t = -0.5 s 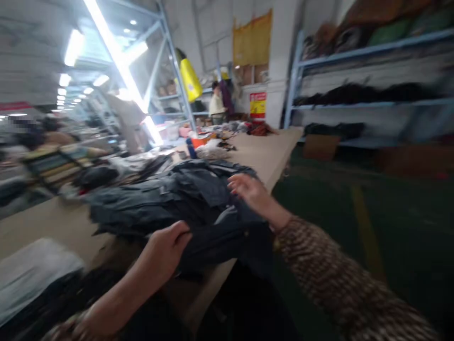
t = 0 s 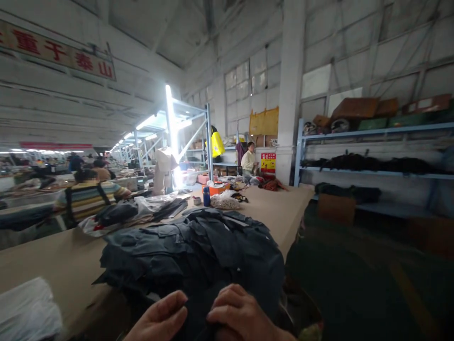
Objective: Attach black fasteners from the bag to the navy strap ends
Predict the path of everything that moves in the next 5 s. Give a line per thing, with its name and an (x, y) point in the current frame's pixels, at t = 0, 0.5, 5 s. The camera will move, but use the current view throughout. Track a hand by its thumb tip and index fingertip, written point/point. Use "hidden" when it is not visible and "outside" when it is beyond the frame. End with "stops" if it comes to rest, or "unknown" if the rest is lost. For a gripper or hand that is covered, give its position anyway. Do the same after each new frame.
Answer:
navy fabric panel with gold hardware: (199, 317) outside hidden
right hand: (212, 340)/(205, 325) outside (152, 309)/(151, 311)

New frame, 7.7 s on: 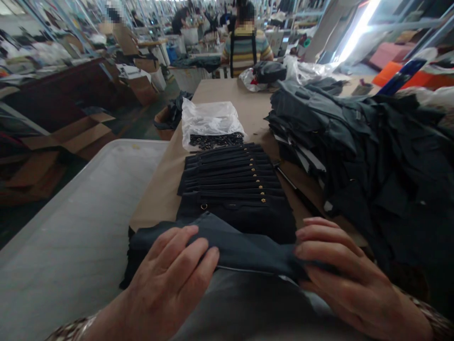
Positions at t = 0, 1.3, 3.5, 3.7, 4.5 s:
navy fabric panel with gold hardware: (238, 251) (267, 218) hidden hidden hidden
navy fabric panel with gold hardware: hidden hidden (373, 148) (290, 184) (253, 206)
right hand: (303, 270)/(301, 277) (277, 200)/(278, 198) (389, 117)/(373, 124) (303, 151)/(301, 157) (280, 192)/(263, 171)

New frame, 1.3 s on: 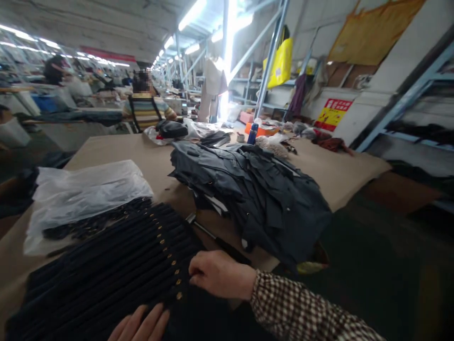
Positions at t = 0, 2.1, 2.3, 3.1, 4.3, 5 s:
navy fabric panel with gold hardware: hidden (232, 208) (168, 287) (143, 333) outside outside
right hand: (191, 279)/(192, 273) (230, 184)/(227, 187) (180, 230)/(183, 234) (178, 282)/(157, 258) (186, 323)/(196, 329) (183, 302)/(197, 312)

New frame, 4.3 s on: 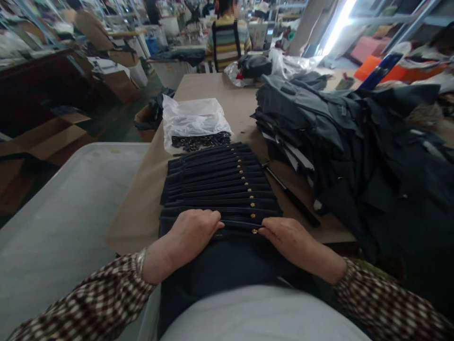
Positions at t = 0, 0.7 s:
left hand: (221, 224)/(211, 229) (216, 217)/(215, 214)
right hand: (260, 229)/(266, 236) (257, 216)/(266, 228)

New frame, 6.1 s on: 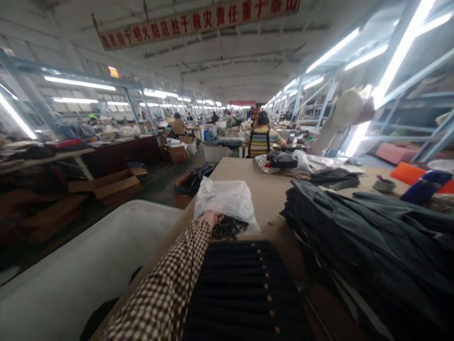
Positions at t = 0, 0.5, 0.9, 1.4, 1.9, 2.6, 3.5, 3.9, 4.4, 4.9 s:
handful of black fasteners: hidden (225, 236) (233, 254) (232, 249) (237, 241) (237, 243) (235, 244) (235, 246) (238, 252) (239, 252)
small black fastener: hidden hidden hidden hidden hidden hidden (245, 233) (253, 239) (258, 248) (256, 249)

